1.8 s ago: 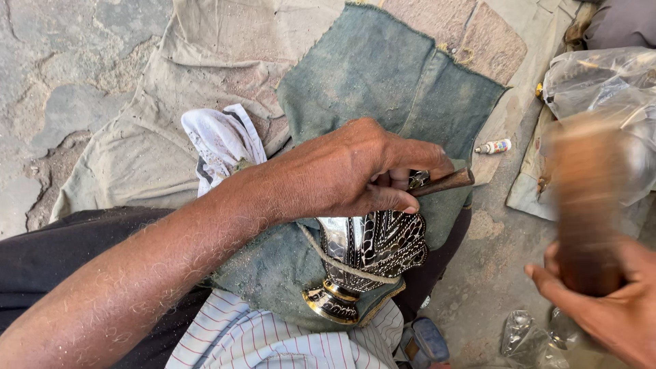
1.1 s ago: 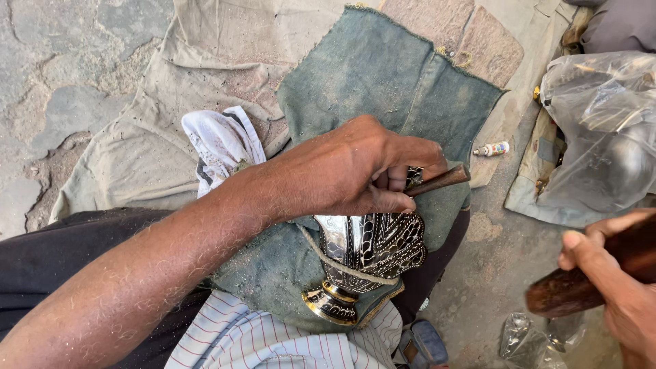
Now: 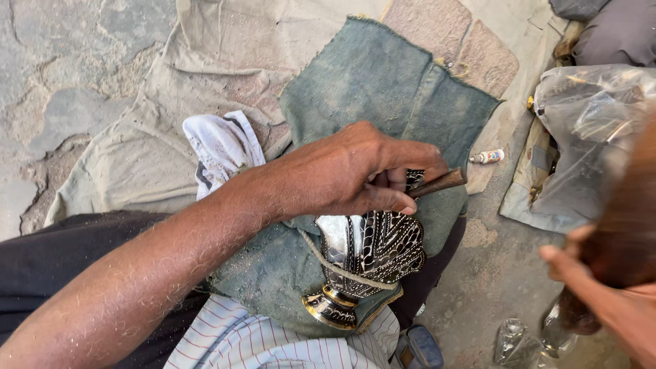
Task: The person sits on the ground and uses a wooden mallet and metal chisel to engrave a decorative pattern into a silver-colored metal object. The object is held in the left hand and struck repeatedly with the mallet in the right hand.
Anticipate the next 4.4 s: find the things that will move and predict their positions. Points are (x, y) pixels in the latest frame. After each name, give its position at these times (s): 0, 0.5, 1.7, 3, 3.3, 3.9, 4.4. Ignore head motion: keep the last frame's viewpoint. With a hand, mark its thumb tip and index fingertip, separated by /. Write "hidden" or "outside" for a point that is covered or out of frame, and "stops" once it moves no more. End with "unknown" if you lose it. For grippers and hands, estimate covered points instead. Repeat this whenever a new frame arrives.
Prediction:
wooden mallet: (620, 236) (621, 234) (565, 236) (543, 238) (579, 231) (601, 272) (603, 266)
metal chisel: (433, 184) (431, 180) (421, 187) (427, 230) stops
engraved metal vase: (367, 248) (366, 245) (375, 248) (379, 246) (378, 246) (381, 250) (377, 251)
left hand: (414, 214)/(445, 164) (415, 210)/(442, 164) (413, 216)/(426, 180) (412, 250)/(446, 211) (409, 249)/(440, 214) (416, 253)/(448, 213) (415, 254)/(446, 216)
right hand: (550, 256)/(566, 266) (544, 252)/(560, 261) (519, 258)/(527, 236) (533, 290)/(546, 261) (535, 285)/(551, 252) (549, 268)/(568, 250) (543, 262)/(562, 247)

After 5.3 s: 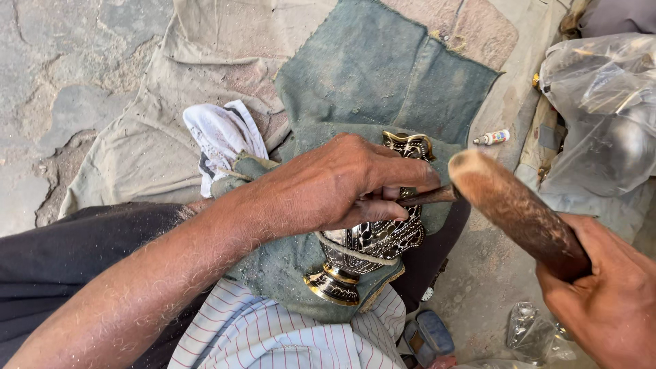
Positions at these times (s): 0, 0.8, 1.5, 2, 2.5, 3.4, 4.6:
wooden mallet: (521, 215) (609, 227) (530, 215) (595, 194) (611, 198) (537, 210) (586, 261)
metal chisel: (422, 198) (426, 195) (424, 193) (425, 189) (422, 189) (424, 189) (390, 165)
left hand: (410, 222)/(439, 183) (403, 218)/(435, 176) (414, 218)/(448, 178) (411, 215)/(441, 174) (415, 215)/(446, 173) (414, 213)/(447, 172) (361, 207)/(374, 162)
right hand: (539, 263)/(539, 227) (536, 246)/(551, 237) (537, 250)/(540, 223) (546, 246)/(560, 226) (554, 244)/(578, 212) (549, 251)/(554, 227) (530, 252)/(562, 243)

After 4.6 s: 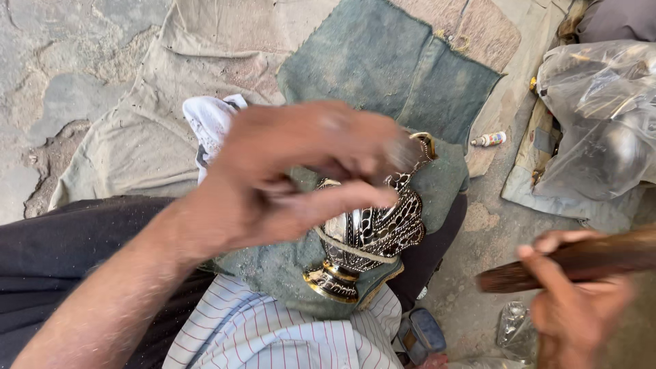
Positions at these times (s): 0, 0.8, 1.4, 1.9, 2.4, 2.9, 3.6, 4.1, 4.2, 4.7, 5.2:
wooden mallet: (579, 261) (429, 262) (441, 267) (549, 216) (532, 181) (568, 259) (597, 339) (604, 353) (621, 269) (595, 331) (629, 277)
metal chisel: (395, 162) (315, 262) (405, 214) (402, 204) (381, 205) (398, 211) (411, 220) (412, 237) (413, 236) (414, 207) (410, 218)
left hand: (366, 203)/(380, 160) (332, 292)/(337, 262) (400, 242)/(399, 213) (399, 237)/(393, 208) (395, 226)/(380, 208) (390, 240)/(409, 200) (395, 247)/(420, 201) (397, 257)/(426, 222) (398, 258)/(428, 223) (396, 235)/(422, 190) (398, 242)/(422, 206)
right hand: (526, 253)/(555, 244) (399, 276)/(411, 256) (411, 279)/(426, 257) (535, 274)/(559, 252) (591, 258)/(610, 253) (502, 305)/(529, 265) (526, 339)/(555, 305) (538, 340)/(541, 328) (540, 332)/(542, 333) (569, 334)/(587, 292) (555, 306)/(583, 282)

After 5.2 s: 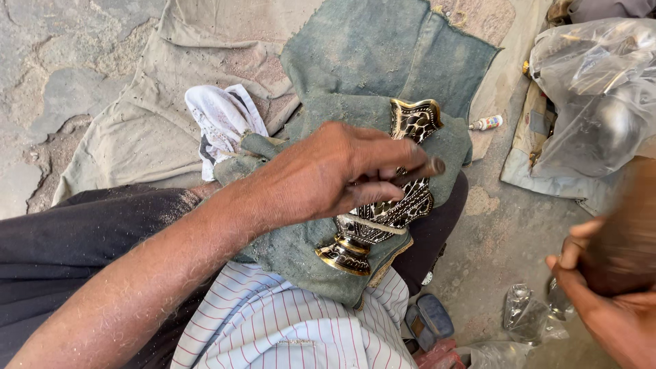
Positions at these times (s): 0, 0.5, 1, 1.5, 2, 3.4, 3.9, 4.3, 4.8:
wooden mallet: (623, 234) (548, 201) (612, 204) (560, 192) (567, 194) (536, 201) (631, 173) (615, 167) (542, 196)
engraved metal vase: (383, 193) (377, 193) (375, 191) (374, 190) (376, 190) (369, 196) stops
right hand: (553, 268)/(579, 243) (561, 250)/(576, 224) (551, 257)/(560, 232) (550, 242)/(557, 206) (561, 235)/(567, 211) (562, 237)/(570, 201) (569, 233)/(580, 202) (563, 234)/(571, 195) (572, 227)/(581, 197)

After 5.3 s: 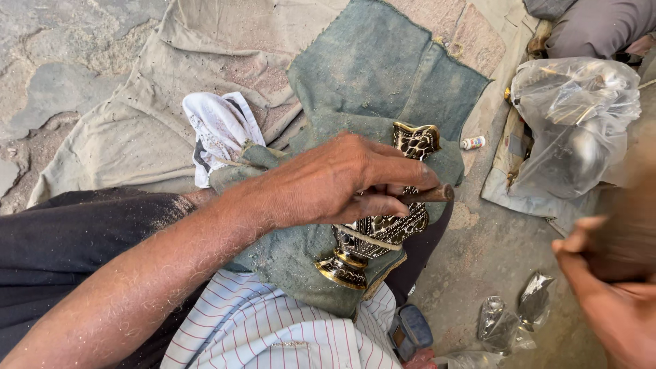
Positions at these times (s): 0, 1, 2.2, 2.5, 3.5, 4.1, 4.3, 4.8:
wooden mallet: (625, 220) (516, 242) (514, 245) (594, 258) (492, 237) (554, 250) (583, 192) (504, 179)
metal chisel: (420, 196) (427, 209) (430, 210) (429, 208) (363, 134) (398, 134) (405, 136) (414, 148)
left hand: (413, 218)/(439, 184) (410, 227)/(446, 196) (410, 227)/(448, 198) (411, 226)/(449, 197) (370, 179)/(376, 141) (392, 169)/(397, 144) (398, 171)/(413, 132) (399, 178)/(424, 128)
right hand: (562, 246)/(576, 239) (511, 275)/(536, 249) (517, 278)/(539, 261) (522, 283)/(537, 271) (446, 259)/(454, 248) (488, 266)/(516, 228) (508, 244)/(523, 216) (543, 225)/(541, 191)

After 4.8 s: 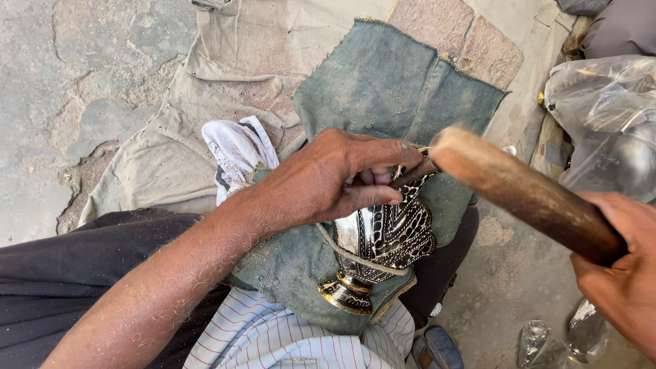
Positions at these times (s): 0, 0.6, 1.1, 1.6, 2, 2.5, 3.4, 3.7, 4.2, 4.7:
wooden mallet: (528, 195) (582, 172) (603, 162) (522, 184) (535, 192) (619, 159) (530, 192) (605, 155) (636, 250) (534, 151)
metal chisel: (412, 174) (415, 176) (410, 175) (406, 174) (410, 175) (412, 176) (404, 178) (404, 177) (402, 159) (396, 153)
left hand: (399, 203)/(421, 154) (400, 207)/(421, 162) (397, 203)/(421, 155) (395, 201)/(422, 156) (393, 204)/(419, 160) (396, 204)/(423, 159) (392, 203)/(413, 167) (391, 204)/(416, 165) (390, 192)/(410, 149) (389, 186)/(405, 138)
right hand: (576, 244)/(571, 207) (553, 235)/(554, 203) (561, 231)/(572, 206) (558, 240)/(560, 218) (572, 230)/(567, 206) (571, 232)/(570, 206) (570, 235)/(573, 205) (575, 229)/(587, 203) (584, 238)/(600, 222) (575, 208)/(580, 176)

